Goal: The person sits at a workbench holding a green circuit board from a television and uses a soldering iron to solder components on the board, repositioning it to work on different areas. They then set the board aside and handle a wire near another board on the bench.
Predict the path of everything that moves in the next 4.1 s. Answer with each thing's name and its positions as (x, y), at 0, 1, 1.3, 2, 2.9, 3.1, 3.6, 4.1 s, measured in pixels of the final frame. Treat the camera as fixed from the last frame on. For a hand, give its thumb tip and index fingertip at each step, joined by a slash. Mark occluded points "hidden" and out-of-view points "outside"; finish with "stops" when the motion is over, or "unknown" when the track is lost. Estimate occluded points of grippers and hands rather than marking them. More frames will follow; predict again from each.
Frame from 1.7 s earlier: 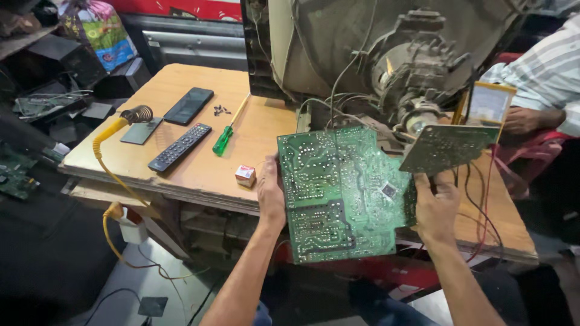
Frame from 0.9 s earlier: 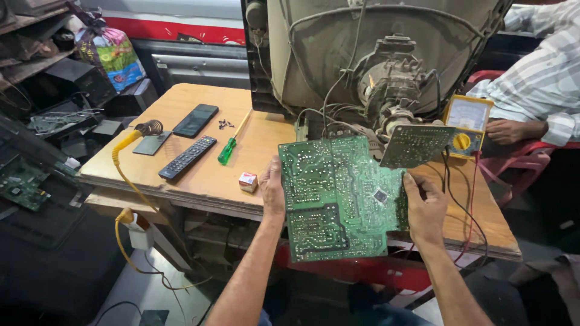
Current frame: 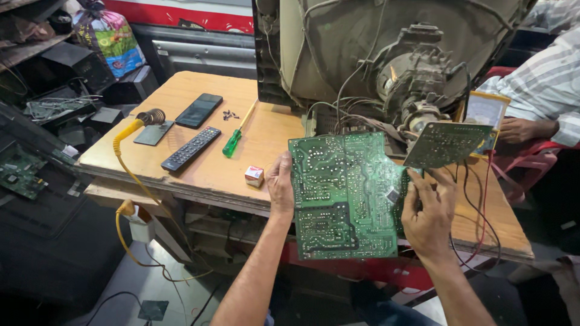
left hand: (286, 157)/(298, 156) (289, 159)/(302, 162) (289, 159)/(302, 161) (294, 156)/(306, 157) (259, 176)/(255, 170) (225, 155)/(218, 155) (76, 119)/(58, 112) (104, 131)/(86, 130)
right hand: (410, 187)/(409, 171) (402, 193)/(413, 174) (395, 197)/(408, 177) (385, 202)/(383, 189) (385, 203)/(383, 189) (384, 204)/(383, 190) stops

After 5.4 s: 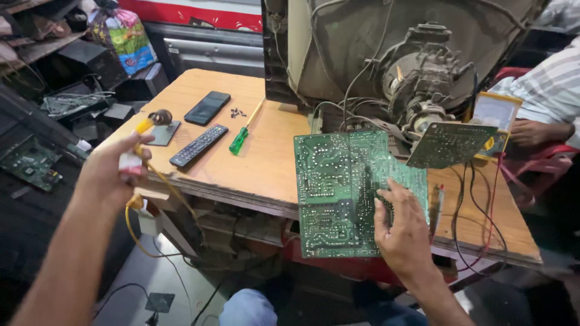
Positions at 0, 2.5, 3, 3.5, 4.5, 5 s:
yellow soldering iron: (145, 126) (390, 206) (391, 206) (391, 208) (439, 214) (431, 242)
small red and white box: (130, 165) hidden hidden hidden (299, 206) (306, 201)
right hand: (378, 203)/(389, 180) (384, 228)/(378, 215) (380, 227)/(378, 217) (384, 230)/(380, 218) (472, 222)/(457, 213) (445, 255)/(438, 233)

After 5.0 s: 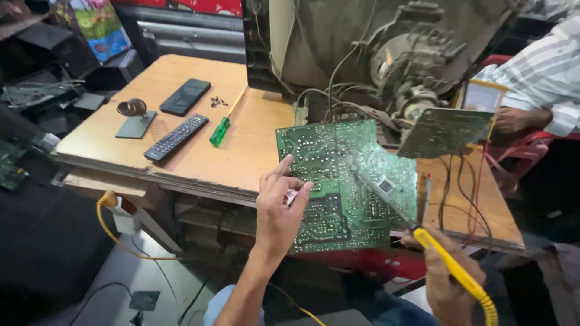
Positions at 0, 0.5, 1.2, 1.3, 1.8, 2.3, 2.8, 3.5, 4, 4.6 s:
yellow soldering iron: (420, 235) (399, 236) (395, 230) (391, 231) (392, 234) (395, 233) (397, 230) (388, 232) (385, 235) (380, 237)
small red and white box: (291, 197) (289, 187) (289, 178) (290, 178) (289, 184) (290, 185) (291, 186) stops
left hand: (309, 187)/(302, 185) (307, 179)/(299, 180) (307, 171)/(292, 157) (305, 175)/(291, 162) (306, 175)/(298, 179) (307, 177)/(297, 180) (308, 176)/(298, 179) stops
right hand: (433, 248)/(427, 226) (405, 244)/(405, 229) (394, 238)/(402, 226) (392, 238)/(399, 227) (394, 242)/(401, 230) (399, 241)/(405, 230) (401, 238)/(407, 225) (390, 239)/(397, 228) (385, 241)/(392, 229) (381, 243)/(388, 231)

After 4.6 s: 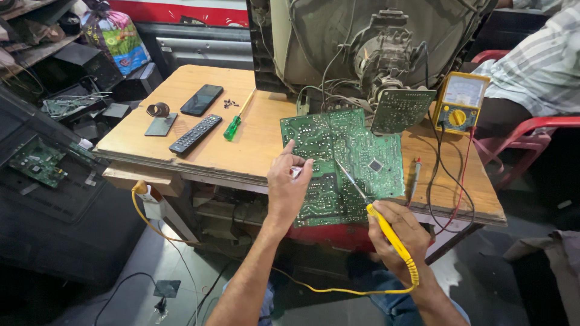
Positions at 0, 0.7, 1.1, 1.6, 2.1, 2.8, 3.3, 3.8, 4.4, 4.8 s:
right hand: (373, 215)/(377, 203) (374, 214)/(378, 203) (379, 216)/(383, 204) (376, 216)/(380, 204) (365, 222)/(366, 209) (364, 221)/(365, 208) (365, 220)/(365, 208) (365, 221)/(364, 209) (365, 221)/(364, 209) (367, 219)/(368, 206)

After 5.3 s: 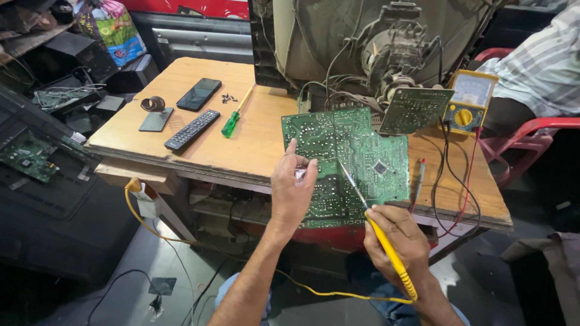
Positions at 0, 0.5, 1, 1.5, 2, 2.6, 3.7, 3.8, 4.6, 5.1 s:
yellow soldering iron: (371, 216) (372, 218) (375, 217) (376, 211) (377, 211) (376, 210) (377, 211) (376, 211) (377, 211) (382, 212)
right hand: (370, 222)/(371, 210) (372, 223)/(372, 212) (375, 225)/(377, 212) (376, 218)/(380, 205) (377, 217)/(379, 206) (376, 217)/(379, 206) (378, 217)/(380, 205) (378, 216)/(380, 204) (378, 216)/(381, 205) (381, 217)/(385, 206)

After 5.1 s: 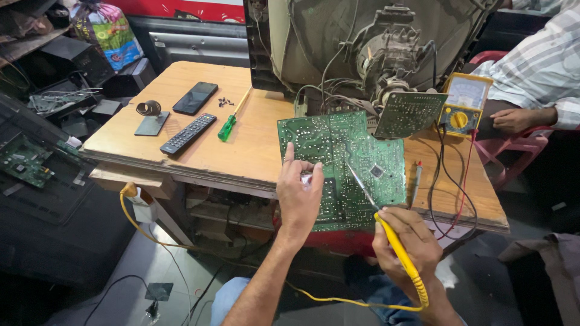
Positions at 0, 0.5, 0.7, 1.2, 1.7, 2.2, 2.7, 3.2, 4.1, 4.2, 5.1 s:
yellow soldering iron: (379, 216) (399, 321) (402, 292) (409, 218) (388, 208) (387, 209) (386, 210) (383, 211) (387, 215) (385, 216) (375, 216)
small red and white box: (305, 179) (304, 179) (304, 180) (304, 180) (307, 182) (308, 182) (307, 182) (304, 182) (302, 182) (300, 183) (281, 180)
left hand: (318, 166)/(313, 172) (317, 165)/(312, 170) (317, 164)/(310, 169) (317, 166)/(312, 171) (319, 167)/(313, 173) (322, 168)/(316, 174) (319, 168)/(314, 175) (317, 168)/(311, 174) (315, 169)/(310, 175) (313, 169)/(308, 175) (298, 171)/(291, 143)
right hand: (378, 221)/(382, 210) (390, 281)/(391, 271) (368, 289)/(367, 279) (413, 225)/(422, 215) (391, 214)/(396, 203) (389, 215)/(395, 204) (387, 215)/(393, 204) (384, 217)/(390, 205) (389, 222)/(394, 211) (388, 221)/(394, 211) (379, 223)/(382, 209)

